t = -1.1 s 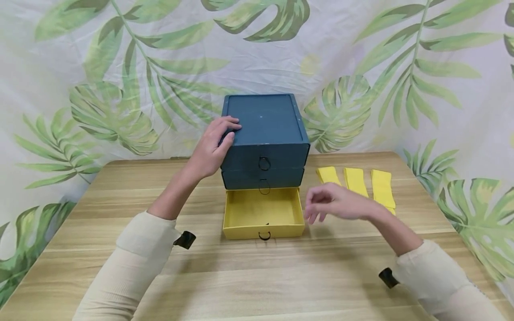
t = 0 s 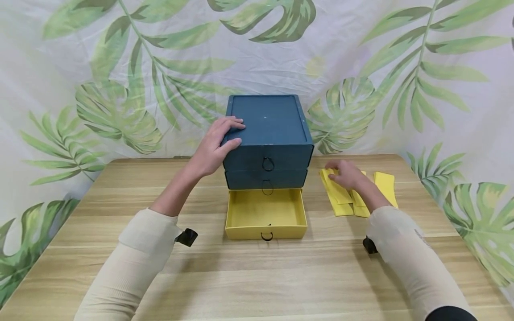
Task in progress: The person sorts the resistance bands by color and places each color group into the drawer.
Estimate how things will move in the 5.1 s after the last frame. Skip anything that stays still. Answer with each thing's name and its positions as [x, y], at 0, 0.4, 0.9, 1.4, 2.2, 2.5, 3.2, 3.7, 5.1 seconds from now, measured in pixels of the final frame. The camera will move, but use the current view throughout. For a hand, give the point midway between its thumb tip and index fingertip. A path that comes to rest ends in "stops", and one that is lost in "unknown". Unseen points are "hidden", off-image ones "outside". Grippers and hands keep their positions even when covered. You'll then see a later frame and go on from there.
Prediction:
yellow resistance bands: [337, 192] [337, 193] [335, 190] [332, 183] [322, 182] [317, 184] [286, 182] [267, 190] [265, 216]
right hand: [317, 171] [319, 170] [321, 169] [321, 165] [318, 166] [305, 175] [278, 171] [260, 172] [272, 210]

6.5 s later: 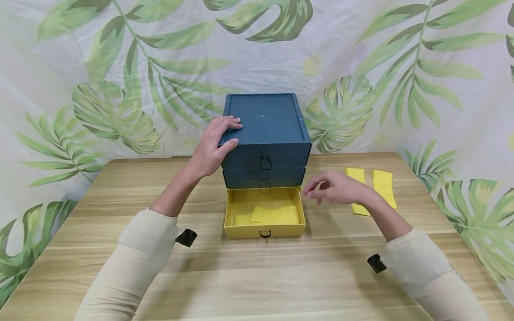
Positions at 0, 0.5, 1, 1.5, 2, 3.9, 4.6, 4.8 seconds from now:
yellow resistance bands: [357, 183] [357, 183] [357, 183] [356, 190] [355, 191] [324, 179] [297, 186] [290, 188]
right hand: [297, 195] [321, 175] [337, 167] [345, 170] [344, 170] [322, 160] [298, 168] [291, 170]

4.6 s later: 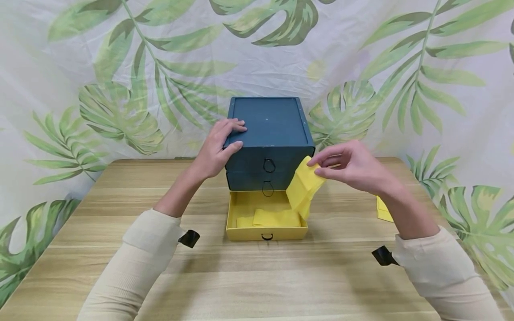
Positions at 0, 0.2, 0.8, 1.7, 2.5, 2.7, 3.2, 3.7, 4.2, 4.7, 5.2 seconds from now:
yellow resistance bands: [304, 187] [297, 189] [268, 193] [245, 206] [270, 216] [270, 217] stops
right hand: [302, 170] [295, 173] [266, 179] [233, 194] [272, 211] [277, 213] [289, 209] [324, 182] [357, 175] [375, 178] [374, 177]

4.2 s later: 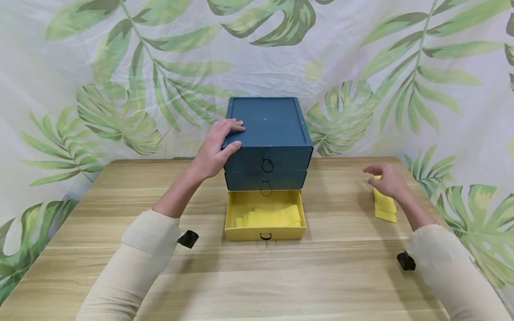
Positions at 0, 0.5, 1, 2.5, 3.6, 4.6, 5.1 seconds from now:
yellow resistance bands: [385, 203] [385, 203] [383, 197] [357, 173] [309, 181] [242, 200] [262, 216]
right hand: [355, 175] [373, 178] [372, 177] [355, 154] [309, 165] [235, 190] [260, 209]

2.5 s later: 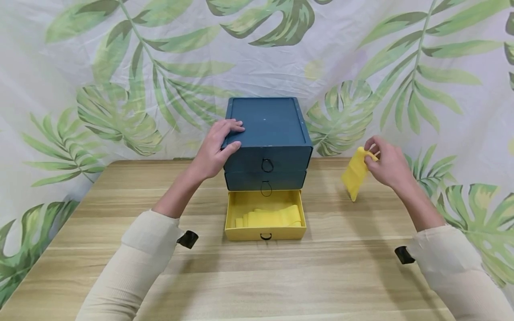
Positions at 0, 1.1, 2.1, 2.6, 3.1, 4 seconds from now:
yellow resistance bands: [357, 173] [308, 181] [241, 199] [262, 216] [270, 217] [269, 217]
right hand: [355, 154] [308, 165] [235, 190] [260, 209] [273, 214] [260, 241]

